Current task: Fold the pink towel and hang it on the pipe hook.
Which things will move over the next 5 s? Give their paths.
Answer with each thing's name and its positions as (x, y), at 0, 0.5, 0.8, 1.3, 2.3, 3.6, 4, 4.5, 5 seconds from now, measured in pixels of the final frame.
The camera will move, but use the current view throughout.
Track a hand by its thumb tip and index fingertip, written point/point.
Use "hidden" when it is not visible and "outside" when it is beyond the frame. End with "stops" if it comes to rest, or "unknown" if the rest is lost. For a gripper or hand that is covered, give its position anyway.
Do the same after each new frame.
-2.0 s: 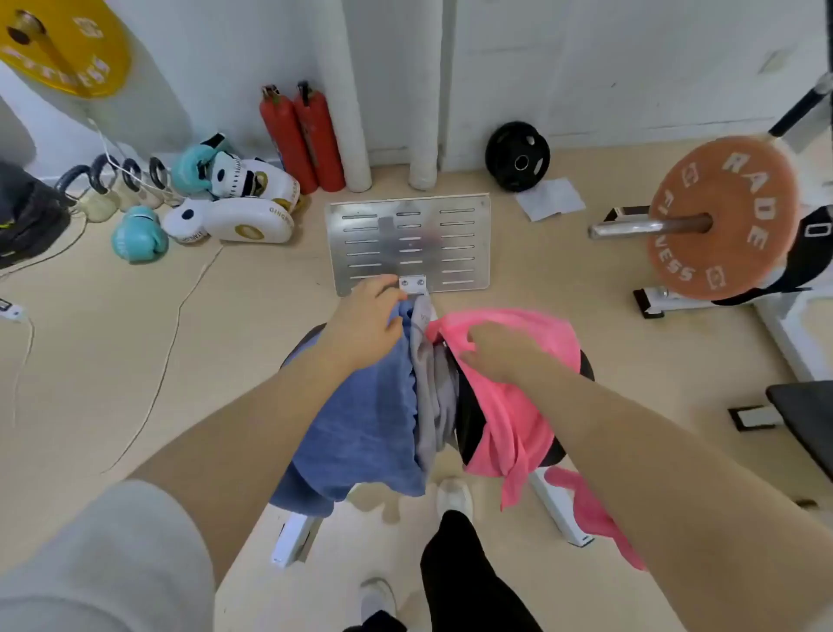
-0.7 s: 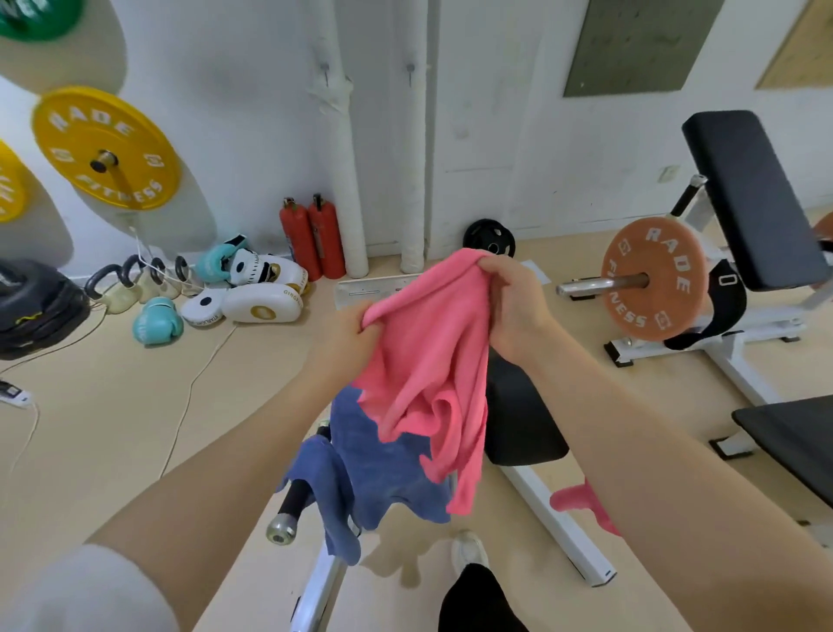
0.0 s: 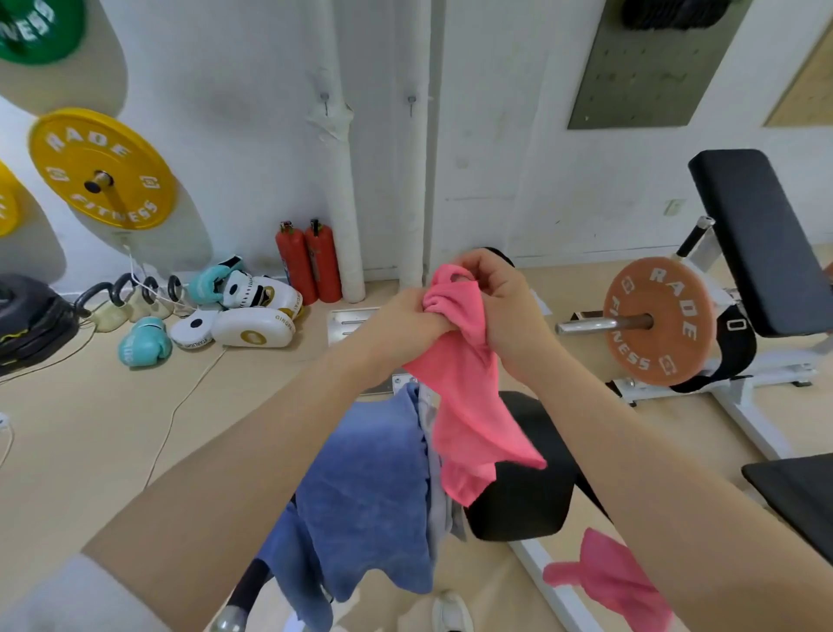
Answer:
pink towel: (466, 378) (456, 311) (492, 313) (484, 318) (495, 328) (501, 305) (488, 315) (492, 307) (477, 331)
left hand: (454, 300)/(466, 312) (404, 241)/(400, 249) (488, 286)/(478, 235) (470, 240)/(463, 254) (463, 266)/(467, 268) (463, 240)/(486, 226) (461, 238)/(483, 230) (468, 219)/(482, 226) (401, 222)/(419, 217)
right hand: (439, 283)/(441, 276) (469, 264)/(459, 275) (461, 265)/(459, 276) (475, 260)/(476, 260) (498, 263)/(481, 240) (468, 233)/(485, 245) (465, 227)/(470, 232) (470, 217)/(483, 229) (481, 290)/(469, 290)

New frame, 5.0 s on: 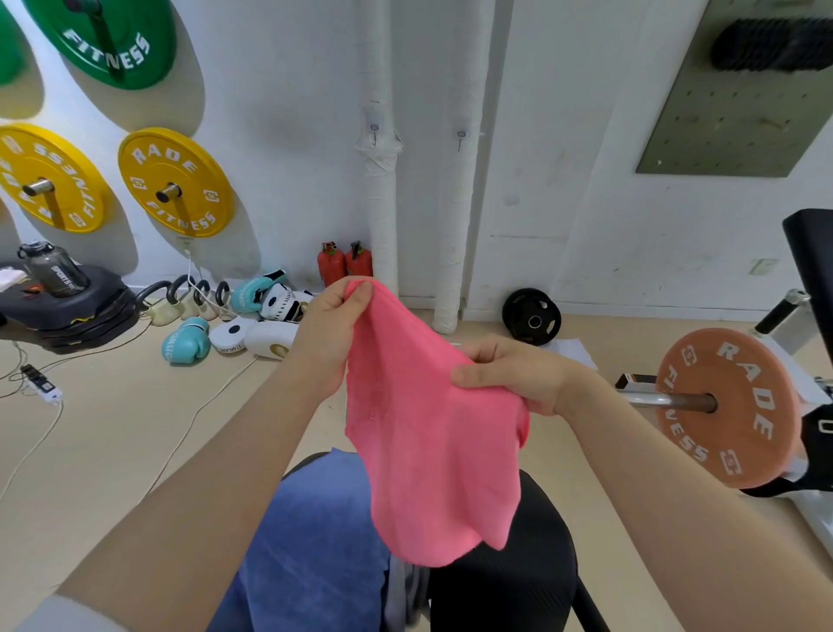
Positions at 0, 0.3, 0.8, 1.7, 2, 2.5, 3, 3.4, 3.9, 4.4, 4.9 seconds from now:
pink towel: (429, 430) (392, 423) (354, 446) (338, 461) (383, 390) (386, 324) (400, 337) (411, 355) (429, 305) (410, 467) (392, 520)
left hand: (368, 283)/(384, 281) (330, 299)/(340, 305) (264, 352)/(277, 344) (258, 347)/(274, 342) (297, 291)/(309, 292) (325, 260)/(334, 261) (345, 267)/(355, 269) (359, 292)/(368, 289) (364, 265)/(373, 264) (323, 461)/(330, 466) (321, 551)/(302, 550)
right hand: (440, 381)/(424, 380) (434, 406)/(472, 419) (463, 403)/(452, 399) (473, 412)/(451, 413) (464, 361)/(466, 359) (471, 319)/(458, 324) (510, 353)/(502, 343) (516, 349)/(510, 346) (540, 298)/(538, 295) (509, 494)/(492, 489) (484, 577)/(481, 595)

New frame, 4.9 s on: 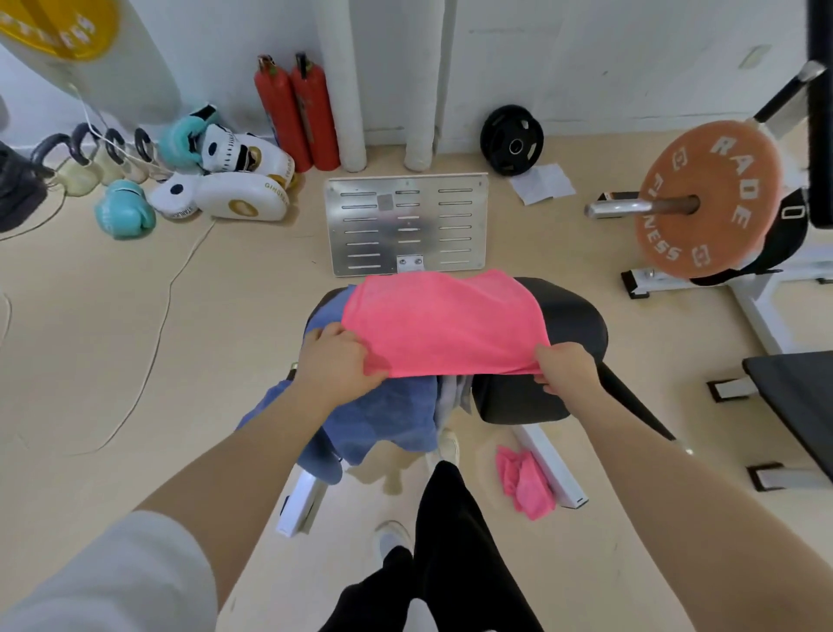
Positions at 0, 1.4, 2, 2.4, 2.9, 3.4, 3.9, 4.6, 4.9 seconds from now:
pink towel: (445, 324) (383, 309) (390, 312) (402, 290) (448, 305) (416, 393) (402, 341) (407, 345) (406, 354)
left hand: (386, 358)/(362, 362) (353, 306)/(354, 308) (360, 343)/(367, 365) (365, 296)/(375, 303) (375, 239)/(415, 243) (389, 324)/(388, 345) (356, 275)/(376, 255) (357, 274)/(352, 262) (356, 345)/(353, 354)
right hand: (537, 355)/(534, 369) (413, 352)/(424, 303) (434, 327)/(428, 294) (446, 285)/(419, 262) (529, 244)/(503, 260) (472, 330)/(484, 353) (440, 272)/(435, 274) (447, 263)/(446, 261) (442, 342)/(452, 350)

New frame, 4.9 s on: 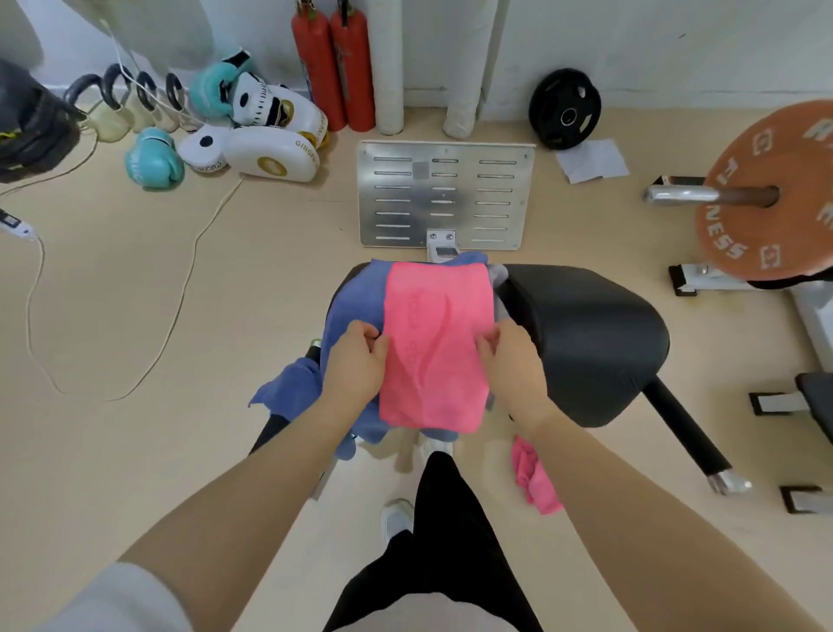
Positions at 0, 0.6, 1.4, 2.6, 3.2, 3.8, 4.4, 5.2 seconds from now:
pink towel: (437, 345) (443, 365) (456, 405) (450, 309) (406, 233) outside outside outside
left hand: (384, 331)/(380, 340) (414, 387)/(417, 401) (421, 424)/(396, 377) (424, 259)/(409, 282) (365, 186)/(371, 167) outside outside outside
right hand: (479, 335)/(489, 345) (471, 388)/(474, 402) (514, 444)/(489, 442) (483, 276)/(484, 289) (456, 204)/(424, 219) outside outside outside

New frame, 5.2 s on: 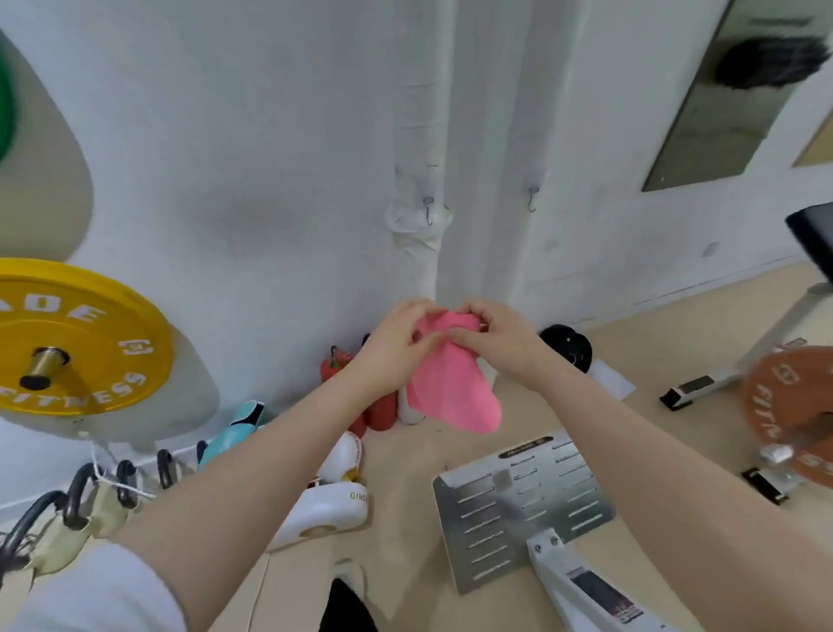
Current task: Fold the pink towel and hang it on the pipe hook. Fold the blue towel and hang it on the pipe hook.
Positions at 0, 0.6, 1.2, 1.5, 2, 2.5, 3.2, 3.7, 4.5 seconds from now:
pink towel: (452, 371) (396, 271) (436, 239) (428, 261) (430, 252) stops
left hand: (442, 332)/(448, 310) (394, 247)/(391, 244) (421, 220)/(421, 221) (416, 243)/(414, 244) (412, 290)/(416, 293) (505, 415)/(513, 422) outside outside outside
right hand: (447, 332)/(448, 326) (414, 248)/(413, 247) (446, 222)/(445, 226) (443, 252)/(443, 255) (438, 295)/(437, 305) (539, 439)/(531, 438) outside outside outside

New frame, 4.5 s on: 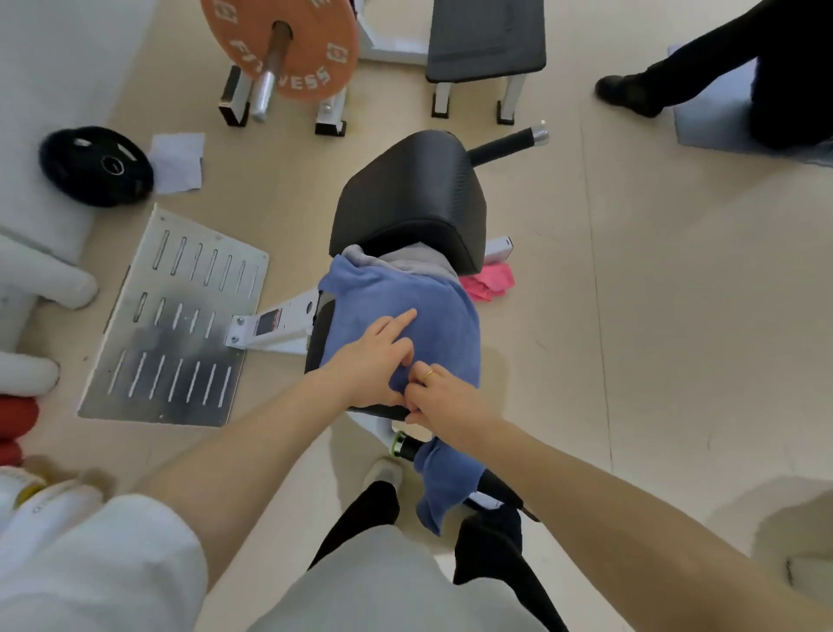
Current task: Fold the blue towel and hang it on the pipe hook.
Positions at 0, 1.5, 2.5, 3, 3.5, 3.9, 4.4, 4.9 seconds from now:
blue towel: (404, 319) (258, 387) (234, 312) (378, 390) (349, 370) (307, 384) (265, 389) (285, 428)
left hand: (407, 395)/(405, 360) outside (124, 347)/(140, 335) (365, 403)/(361, 313) (279, 452)/(301, 453) (143, 431)/(182, 415) (203, 430)/(210, 435) (171, 429)/(203, 405)
right hand: (421, 454)/(425, 424) (216, 364)/(205, 395) (349, 257)/(352, 279) (370, 335)/(304, 347) (330, 309)/(341, 346) (303, 298)/(285, 305) (257, 380)/(153, 361) (174, 441)/(148, 443)

